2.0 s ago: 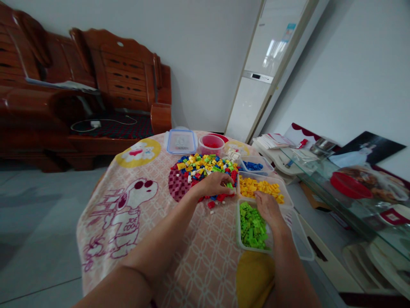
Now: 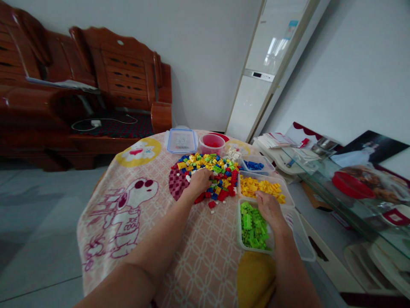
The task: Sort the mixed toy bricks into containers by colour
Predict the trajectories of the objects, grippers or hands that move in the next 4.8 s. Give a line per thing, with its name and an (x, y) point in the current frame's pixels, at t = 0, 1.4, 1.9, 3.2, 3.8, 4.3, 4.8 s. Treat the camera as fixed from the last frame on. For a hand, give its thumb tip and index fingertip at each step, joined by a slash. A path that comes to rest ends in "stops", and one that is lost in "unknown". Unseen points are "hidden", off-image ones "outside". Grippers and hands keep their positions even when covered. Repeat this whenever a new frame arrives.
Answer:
left hand: (208, 181)/(212, 180) (233, 185)/(236, 184) (215, 183)/(214, 181) (246, 198)/(248, 198) (214, 180)/(217, 179) (219, 184)/(219, 180) (206, 172)/(207, 172)

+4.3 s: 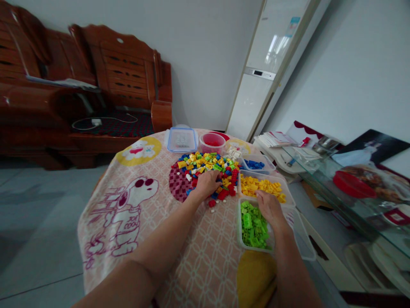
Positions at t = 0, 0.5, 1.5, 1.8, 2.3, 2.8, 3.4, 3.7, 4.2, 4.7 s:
small yellow toy brick: hidden hidden hidden hidden hidden hidden (230, 182) (248, 194) hidden hidden
left hand: (219, 183)/(219, 179) (206, 171)/(207, 171) (222, 190)/(224, 192) (222, 185)/(223, 186) (223, 190)/(223, 188) (222, 190)/(225, 190) (228, 185)/(230, 184) (245, 198)/(248, 197) (226, 183)/(228, 185) (226, 187)/(228, 186)

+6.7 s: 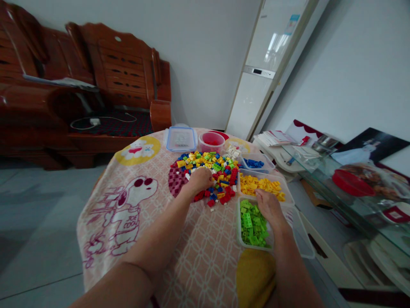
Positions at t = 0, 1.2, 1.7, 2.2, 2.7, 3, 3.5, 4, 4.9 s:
left hand: (211, 182)/(209, 182) (232, 189)/(233, 189) (238, 191)/(241, 193) (217, 187)/(217, 187) (216, 185)/(217, 186) (214, 185)/(216, 184) (237, 194)/(241, 194) (236, 191)/(239, 191) (226, 184)/(228, 184)

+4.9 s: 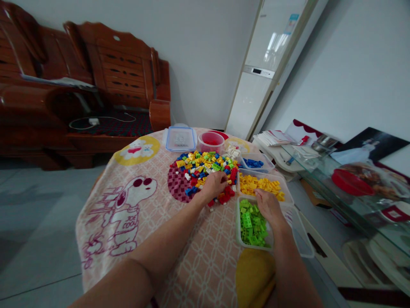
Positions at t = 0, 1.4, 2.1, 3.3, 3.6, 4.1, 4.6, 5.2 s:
small yellow toy brick: hidden hidden hidden hidden hidden hidden (201, 170) (241, 184)
left hand: (225, 184)/(227, 183) (218, 195)/(224, 195) (221, 188)/(226, 188) (212, 171)/(215, 170) (202, 178)/(201, 177) (205, 183)/(205, 174) (201, 174)/(204, 170) (239, 186)/(243, 181)

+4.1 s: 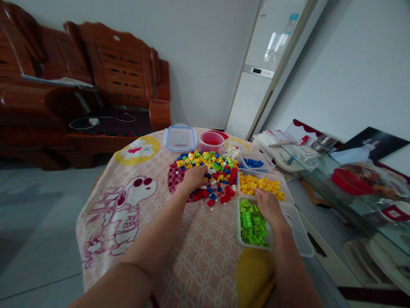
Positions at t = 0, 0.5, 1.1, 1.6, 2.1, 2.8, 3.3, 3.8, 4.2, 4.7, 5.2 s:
small yellow toy brick: hidden (201, 169) (241, 183) hidden hidden hidden hidden hidden hidden hidden hidden
left hand: (206, 182)/(205, 174) (202, 174)/(204, 170) (239, 186)/(243, 181) (212, 173)/(215, 172) (207, 180)/(205, 175) (232, 185)/(235, 182) (218, 174)/(220, 172) (196, 184)/(202, 184) (199, 181)/(206, 181) (235, 188)/(240, 186) (240, 189)/(246, 183)

